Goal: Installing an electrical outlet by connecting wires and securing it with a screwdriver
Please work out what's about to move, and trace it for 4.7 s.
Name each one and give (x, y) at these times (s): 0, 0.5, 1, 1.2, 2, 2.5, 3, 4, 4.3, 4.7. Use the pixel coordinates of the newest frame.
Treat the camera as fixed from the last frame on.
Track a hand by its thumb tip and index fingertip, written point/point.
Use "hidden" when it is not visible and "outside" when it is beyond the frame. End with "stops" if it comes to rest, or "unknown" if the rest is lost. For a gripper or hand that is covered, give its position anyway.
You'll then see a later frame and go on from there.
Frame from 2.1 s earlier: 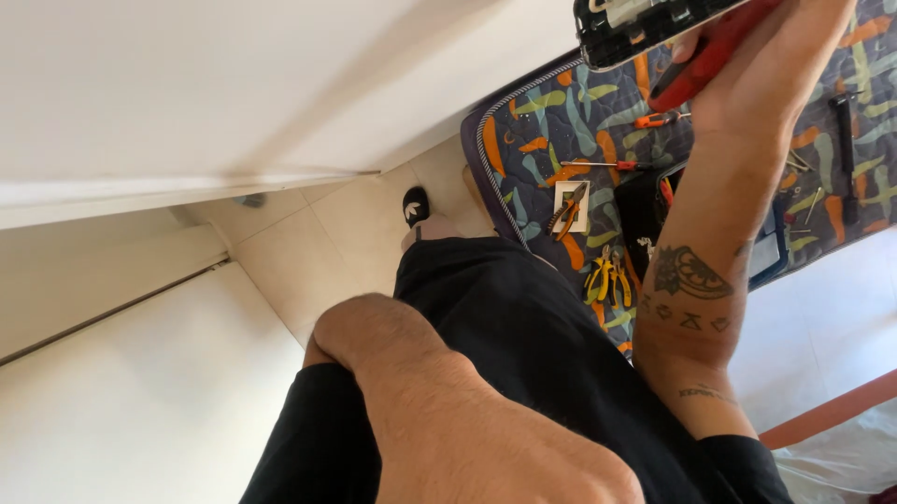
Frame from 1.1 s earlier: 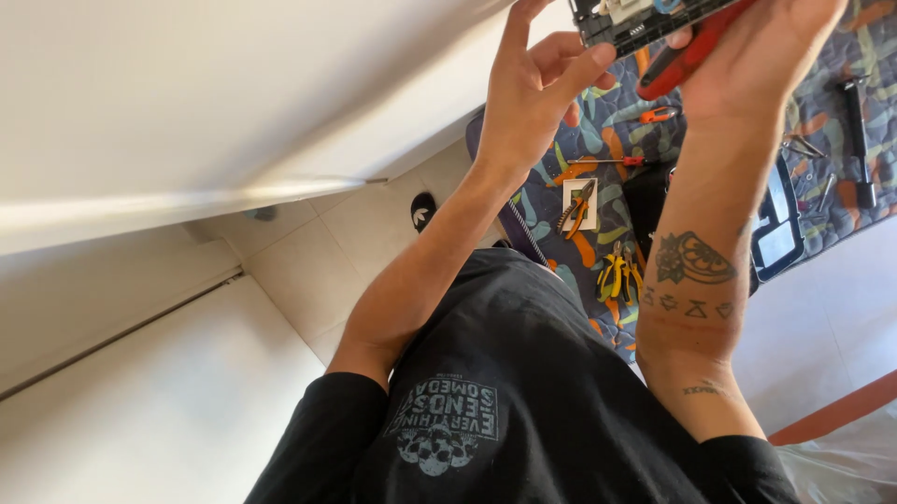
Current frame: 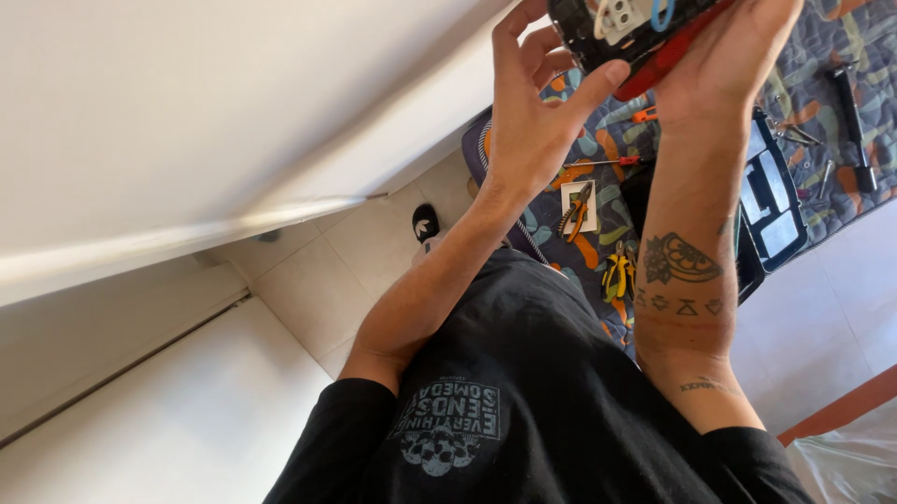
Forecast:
black electrical outlet with wired white terminals: (628, 21) (624, 27) (638, 40) (639, 39) (639, 38) (630, 38) (626, 42) (631, 44) (625, 43) (616, 44)
large red and black screwdriver: (671, 58) (671, 61) (687, 73) (690, 72) (690, 74) (692, 79) (698, 83) (706, 94) (692, 103) (679, 121)
left hand: (617, 76)/(547, 13) (584, 44)/(554, 7) (572, 36)/(561, 22) (580, 30)/(566, 14) (579, 33)/(568, 7) (583, 52)/(564, 3) (568, 46)/(559, 7) (614, 94)/(588, 22) (618, 98)/(572, 25) (613, 96)/(567, 8)

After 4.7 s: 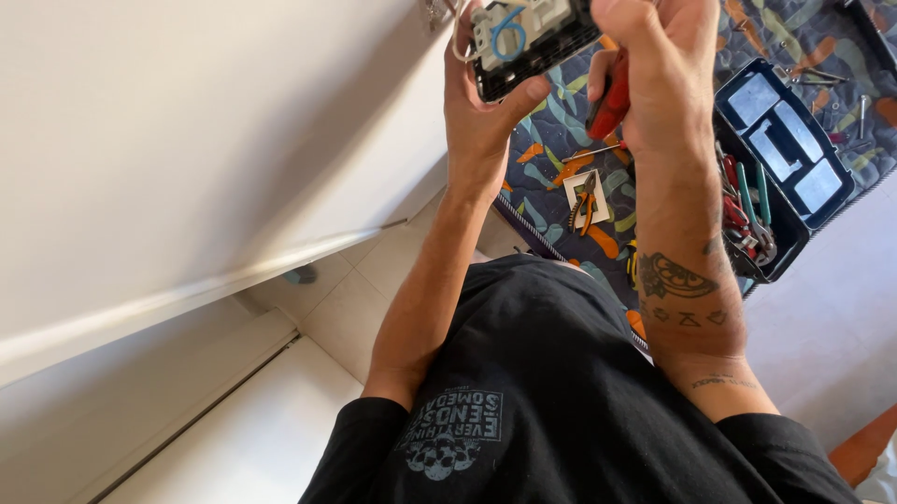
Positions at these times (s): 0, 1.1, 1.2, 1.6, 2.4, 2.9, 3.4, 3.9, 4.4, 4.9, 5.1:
black electrical outlet with wired white terminals: (530, 38) (520, 39) (520, 39) (523, 34) (528, 34) (525, 27) (533, 30) (530, 33) (542, 21) (533, 30) (530, 29)
large red and black screwdriver: (612, 92) (611, 92) (609, 93) (606, 78) (599, 96) (587, 223) (611, 191) (582, 97) (582, 75) (585, 65) (584, 62)
left hand: (543, 87)/(480, 16) (550, 81)/(464, 16) (551, 80)/(464, 17) (548, 78)/(459, 18) (547, 77)/(462, 22) (539, 76)/(479, 26) (547, 67)/(517, 36) (545, 72)/(503, 44) (547, 71)/(533, 28) (473, 65)/(485, 59) (473, 72)/(479, 88)
right hand: (622, 6)/outside outside outside outside (598, 16)/(596, 16) (580, 191)/(579, 191) (615, 141)/(611, 139) (582, 32)/outside outside outside/(574, 30) outside/(569, 25)

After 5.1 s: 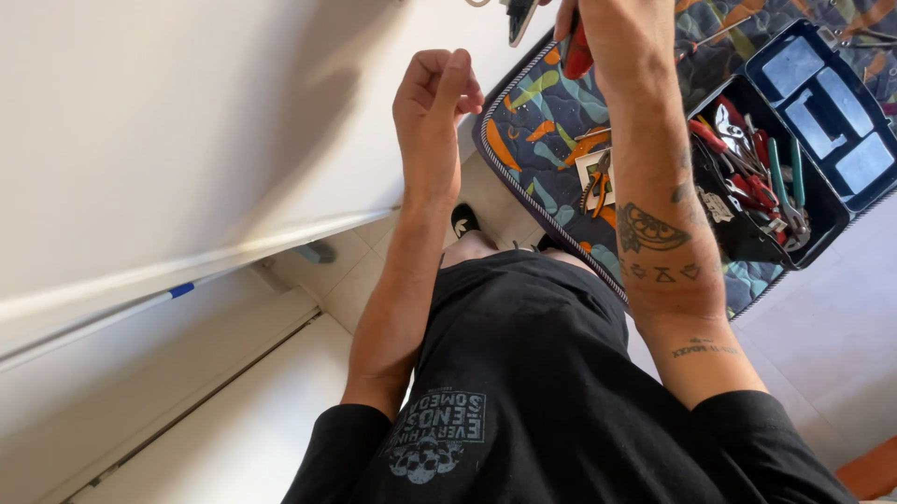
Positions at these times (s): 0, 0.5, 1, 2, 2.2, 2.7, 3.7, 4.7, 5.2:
black electrical outlet with wired white terminals: (521, 14) (515, 14) (524, 8) (548, 1) outside outside outside outside outside
left hand: (459, 60)/(466, 76) (450, 42)/(464, 66) (446, 38)/(446, 31) (472, 54)/(473, 53) (471, 61)/(475, 59) (469, 63)/(471, 63) (483, 75)/(484, 74) (494, 76)/(497, 76) (496, 76)/(500, 78)
right hand: outside/(562, 8) outside outside outside outside outside outside outside outside

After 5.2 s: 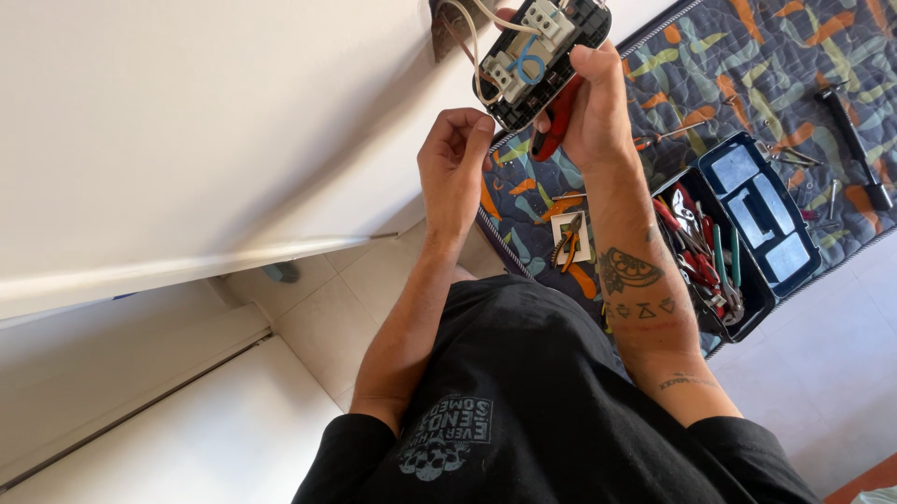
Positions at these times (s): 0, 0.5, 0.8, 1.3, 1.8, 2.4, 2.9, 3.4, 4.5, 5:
black electrical outlet with wired white terminals: (540, 59) (539, 60) (540, 57) (540, 57) (539, 60) (535, 68) (542, 72) (560, 40) (499, 129) (496, 136)
large red and black screwdriver: (559, 115) (559, 115) (559, 114) (558, 115) (559, 117) (566, 126) (583, 126) (542, 279) hidden hidden
left hand: (487, 122)/(490, 125) (487, 121)/(490, 125) (487, 123)/(490, 126) (485, 125)/(488, 128) (487, 125)/(490, 129) (536, 138)/(471, 80) (553, 129)/(516, 43) (508, 87)/(558, 79) (524, 167)/(455, 112) (531, 171)/(451, 122)
right hand: (584, 51)/(542, 28) (583, 51)/(545, 29) (583, 49)/(544, 32) (582, 51)/(546, 29) (582, 52)/(548, 33) (572, 71)/(548, 25) (546, 95)/(589, 2) (535, 241)/(529, 230) unknown

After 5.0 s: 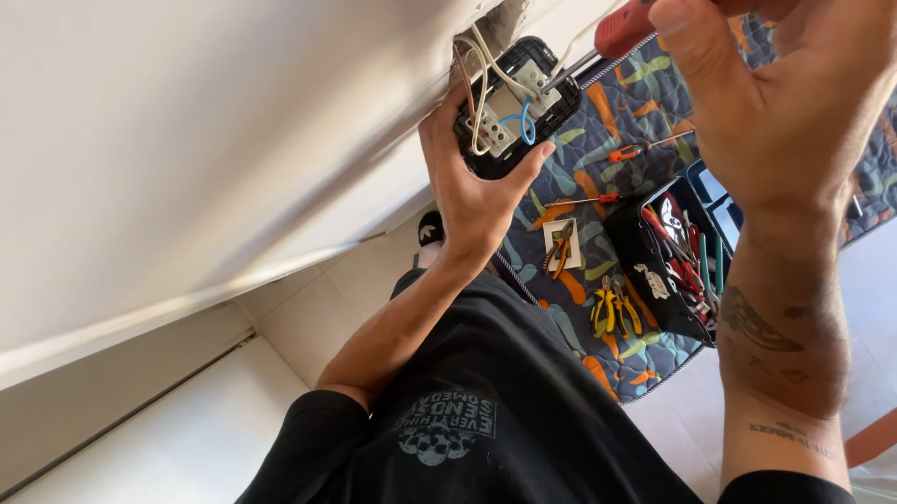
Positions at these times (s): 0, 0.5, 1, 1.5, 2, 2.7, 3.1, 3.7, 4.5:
large red and black screwdriver: hidden hidden (640, 24) (643, 26) (646, 42) (655, 19) (652, 40) (641, 40) (641, 36)
left hand: (552, 150)/(465, 88) (553, 152)/(468, 92) (548, 157)/(479, 104) (546, 154)/(476, 108) (546, 155)/(475, 113) (548, 162)/(475, 119) (546, 162)/(474, 117) stops

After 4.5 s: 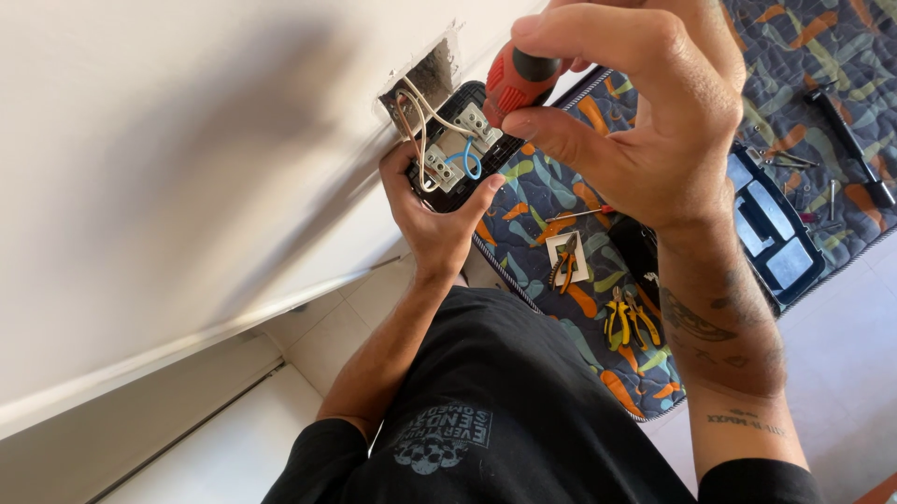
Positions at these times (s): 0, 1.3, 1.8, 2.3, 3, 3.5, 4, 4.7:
large red and black screwdriver: (519, 78) (524, 48) (556, 40) (545, 40) (553, 35) (522, 47) (519, 42) (523, 49)
right hand: (513, 120)/(549, 31) (503, 103)/(546, 8) (541, 93)/outside (546, 77)/outside (531, 76)/outside (508, 97)/(541, 13) (495, 88)/outside (521, 66)/(551, 1)

